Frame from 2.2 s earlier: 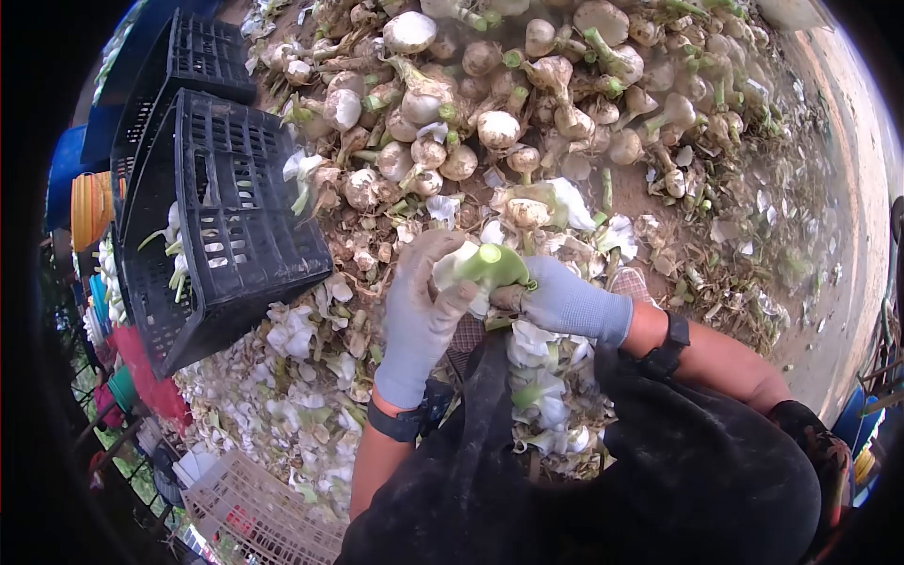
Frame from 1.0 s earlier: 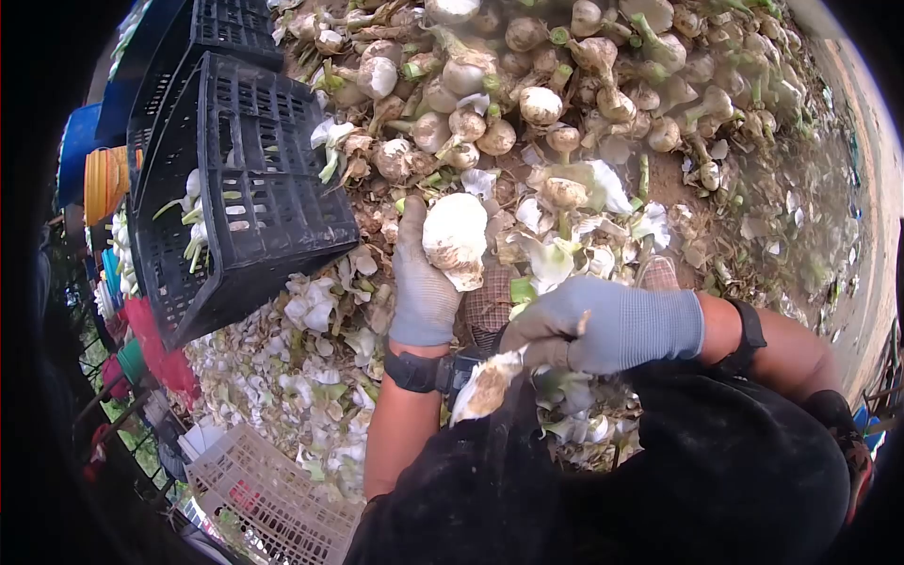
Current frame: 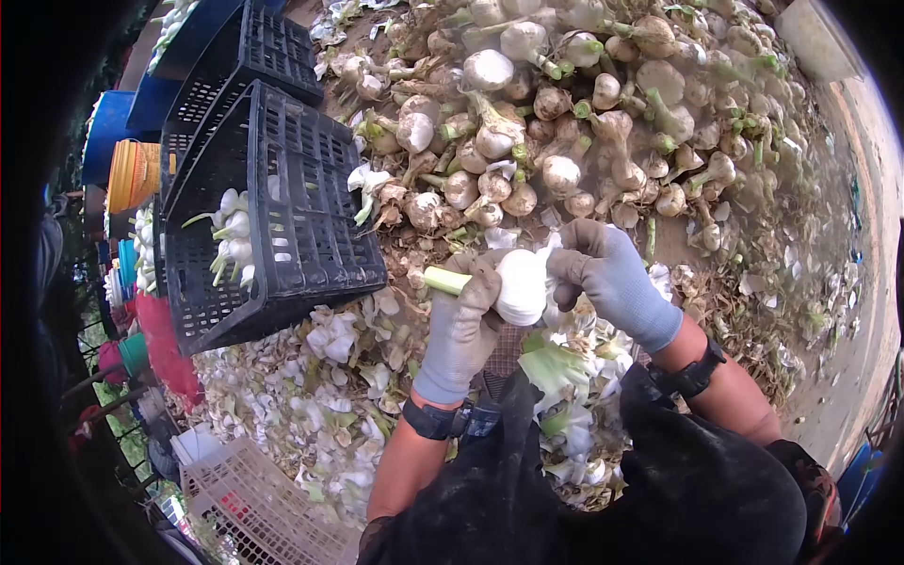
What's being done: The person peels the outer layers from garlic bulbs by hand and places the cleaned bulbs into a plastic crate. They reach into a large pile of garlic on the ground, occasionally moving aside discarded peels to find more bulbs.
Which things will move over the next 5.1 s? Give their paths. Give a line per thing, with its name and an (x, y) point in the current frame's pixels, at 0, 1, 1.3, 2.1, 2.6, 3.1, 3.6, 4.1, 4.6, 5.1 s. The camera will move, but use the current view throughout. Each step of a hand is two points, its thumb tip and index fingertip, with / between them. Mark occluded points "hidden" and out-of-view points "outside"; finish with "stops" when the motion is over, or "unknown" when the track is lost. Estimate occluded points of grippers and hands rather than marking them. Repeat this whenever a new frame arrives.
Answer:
garlic bulb: (561, 174) (546, 265) (550, 279) (528, 289) (449, 271) (181, 248) hidden hidden hidden hidden
garlic bulb: (579, 255) (579, 255) (579, 255) (579, 255) (579, 255) (564, 240) (564, 282) (542, 280) (533, 285) (506, 277)
left hand: (487, 274)/(493, 272) (562, 291)/(541, 231) (567, 302)/(554, 251) (513, 256)/(501, 234) (401, 276)/(431, 245) (162, 291)/(204, 214) (573, 301)/(552, 248) (508, 269)/(552, 272) (554, 292)/(519, 240) (479, 269)/(506, 245)
right hand: (551, 258)/(557, 264) (587, 241)/(571, 249) (568, 254)/(571, 276) (555, 316)/(546, 311) (592, 424)/(589, 414) (583, 262)/(573, 256) (572, 254)/(576, 264) (581, 286)/(590, 278) (565, 305)/(558, 300) (598, 422)/(583, 409)

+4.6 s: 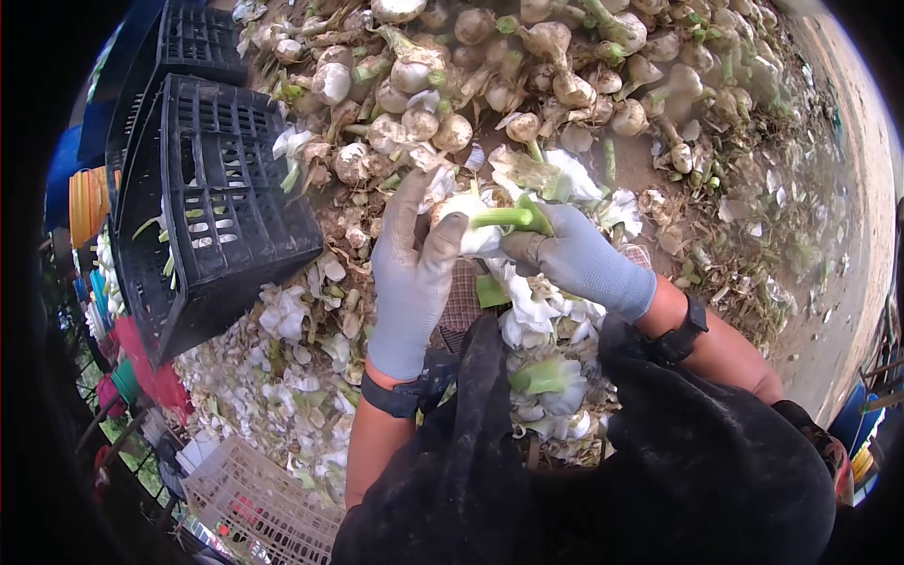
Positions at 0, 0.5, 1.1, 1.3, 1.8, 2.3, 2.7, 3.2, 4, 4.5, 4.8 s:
garlic bulb: (460, 223) (423, 217) (465, 230) (454, 229) (373, 230) hidden hidden hidden hidden hidden hidden
garlic bulb: (452, 133) (452, 133) (452, 133) (452, 133) (452, 133) (452, 136) (445, 205) (471, 219) (462, 248) (445, 237) (402, 218)
left hand: (482, 227)/(440, 174) (390, 213)/(424, 182) (444, 232)/(451, 177) (417, 228)/(433, 172) (287, 239)/(334, 190) (448, 208)/(417, 171) (467, 209)/(424, 154) (492, 232)/(469, 189) (463, 248)/(456, 219) (402, 222)/(428, 210) (353, 223)/(377, 207)
right hand: (507, 243)/(501, 238) (568, 375)/(550, 361) (547, 159)/(539, 172) (575, 210)/(546, 171) (565, 211)/(560, 201) (457, 134)/(457, 119) (460, 163)/(458, 164) (497, 199)/(515, 195) (486, 272)/(479, 264) (537, 406)/(528, 409) (544, 379)/(516, 376)

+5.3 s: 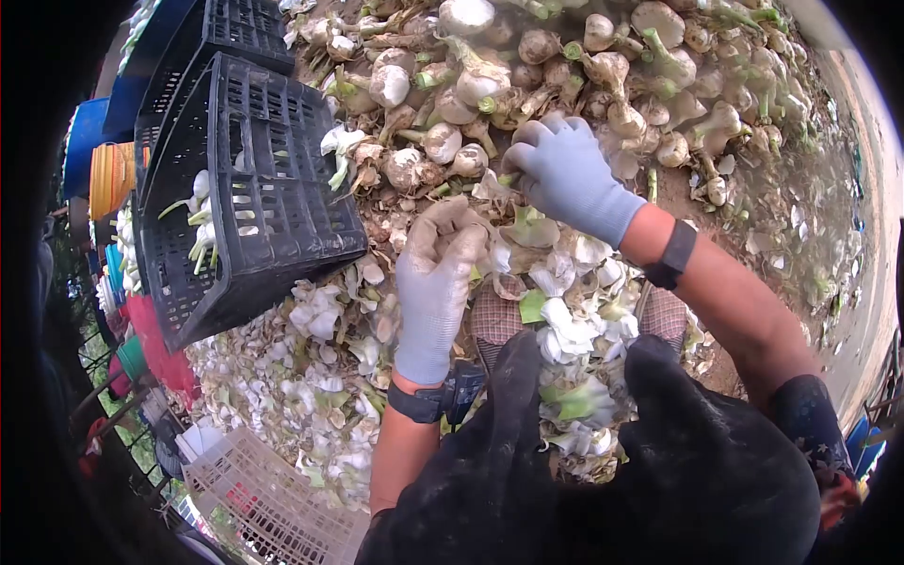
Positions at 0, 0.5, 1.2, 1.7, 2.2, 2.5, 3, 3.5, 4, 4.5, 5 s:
small garlic bulb: (511, 189) (533, 247) (532, 256) (524, 237) (526, 253) (526, 253) (535, 261) (497, 253) (155, 289) hidden hidden
small garlic bulb: (470, 160) (470, 160) (470, 160) (470, 160) (470, 160) (470, 160) (470, 160) (470, 160) (470, 160) (494, 233) (518, 236)
left hand: (476, 228)/(460, 203) (546, 264)/(521, 222) (539, 270)/(525, 225) (505, 243)/(506, 211) (535, 267)/(528, 235) (497, 224)/(500, 213) (541, 277)/(532, 241) (461, 241)/(483, 223) (194, 294)/(219, 203) (509, 245)/(479, 202) (533, 261)/(508, 207)
right hand: (525, 180)/(520, 165) (542, 217)/(556, 234) (552, 238)/(550, 235) (543, 264)/(535, 255) (551, 253)/(551, 251) (553, 268)/(546, 254) (567, 254)/(540, 224) (613, 236)/(616, 227) (513, 231)/(497, 215) (502, 213)/(504, 207) (541, 209)/(546, 240)

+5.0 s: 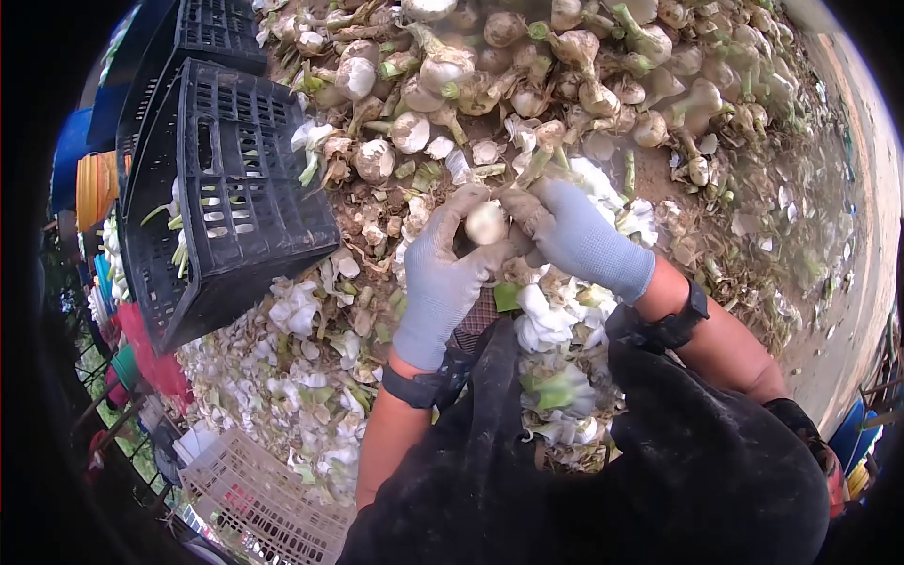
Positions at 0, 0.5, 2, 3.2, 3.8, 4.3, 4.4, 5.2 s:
small garlic bulb: (486, 223) (479, 228) (476, 243) hidden hidden hidden hidden hidden
large garlic bulb: (374, 160) (374, 160) (374, 160) (424, 233) (490, 240) (494, 236) (491, 231) (404, 208)
left hand: (502, 248)/(474, 194) (441, 214)/(488, 191) (467, 228)/(476, 229) (424, 240)/(409, 222) (518, 275)/(485, 200) (538, 256)/(499, 207) (511, 244)/(509, 219) (333, 200)/(378, 174)
right hand: (505, 194)/(514, 226) (512, 228)/(510, 207) (543, 320)/(532, 322) (462, 196)/(457, 204) (531, 228)/(543, 259) (538, 239)/(532, 238) (547, 241)/(536, 238) (576, 350)/(571, 317)

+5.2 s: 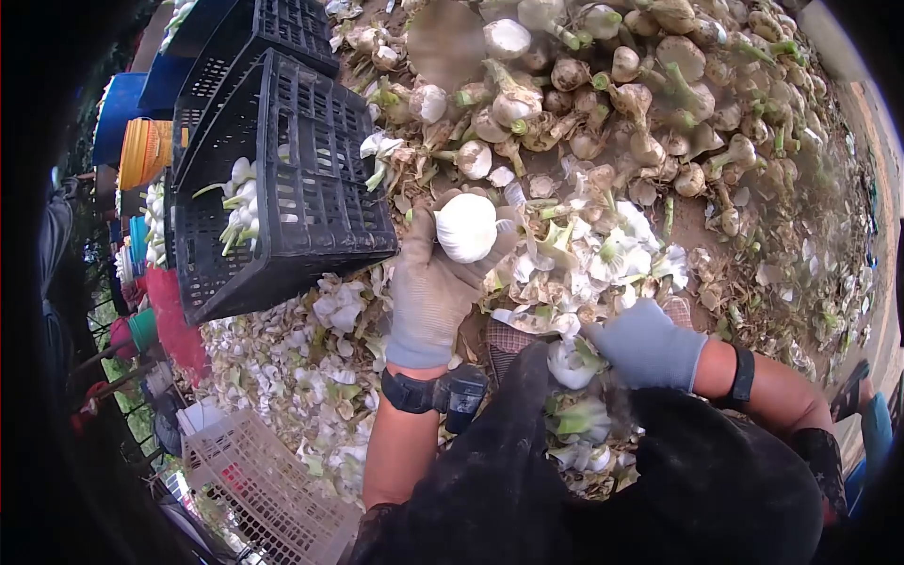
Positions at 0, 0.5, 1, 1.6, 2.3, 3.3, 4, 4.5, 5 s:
large garlic bulb: (466, 227) (136, 109) hidden hidden hidden hidden hidden hidden hidden
garlic bulb: (473, 158) (504, 214) (536, 277) (550, 250) (552, 281) hidden hidden hidden hidden
small garlic bulb: (602, 177) (602, 177) (602, 177) (602, 177) (602, 177) (602, 177) (602, 245) (592, 241) (596, 260)
left hand: (411, 210)/(454, 193) (279, 146)/(327, 119) (539, 290)/(515, 240) (534, 227)/(566, 220) (579, 264)/(571, 260) (534, 211)/(529, 194) (612, 255)/(603, 219) (614, 263)/(594, 218) (614, 281)/(601, 237)
right hand: (604, 376)/(603, 345) (451, 178)/(451, 170) (545, 244)/(546, 251) (600, 268)/(611, 259) (621, 292)/(613, 275) (612, 421)/(590, 417) (627, 220)/(614, 216) (625, 231)/(608, 250) (627, 250)/(618, 243)

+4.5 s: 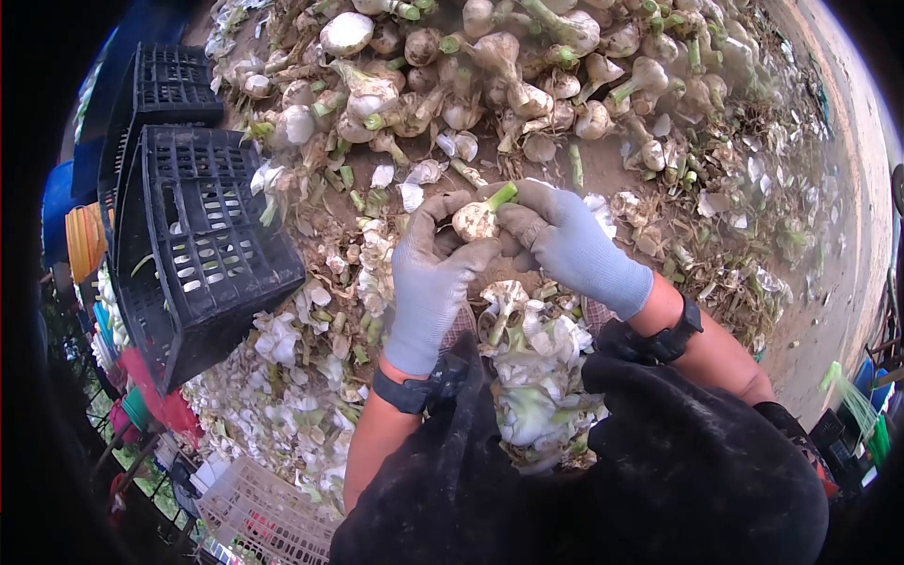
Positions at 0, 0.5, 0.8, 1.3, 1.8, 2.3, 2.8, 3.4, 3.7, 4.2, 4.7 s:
small garlic bulb: (475, 222) (488, 240) (492, 237) (474, 224) (480, 246) (490, 245) (498, 261) (440, 267) (404, 271) hidden hidden
left hand: (497, 244)/(467, 198) (508, 261)/(480, 217) (509, 250)/(488, 217) (482, 233)/(481, 198) (484, 258)/(482, 215) (497, 265)/(479, 206) (492, 286)/(490, 248) (500, 300)/(499, 286) (374, 302)/(362, 254) (496, 244)/(498, 208) (542, 294)/(541, 269)
right hand: (500, 205)/(491, 229) (516, 223)/(505, 217) (520, 219)/(509, 214) (505, 230)/(500, 226) (522, 255)/(520, 242) (513, 262)/(506, 233) (570, 217)/(562, 193) (525, 268)/(531, 254) (574, 309)/(574, 298) (668, 189)/(665, 182) (606, 213)/(598, 184)

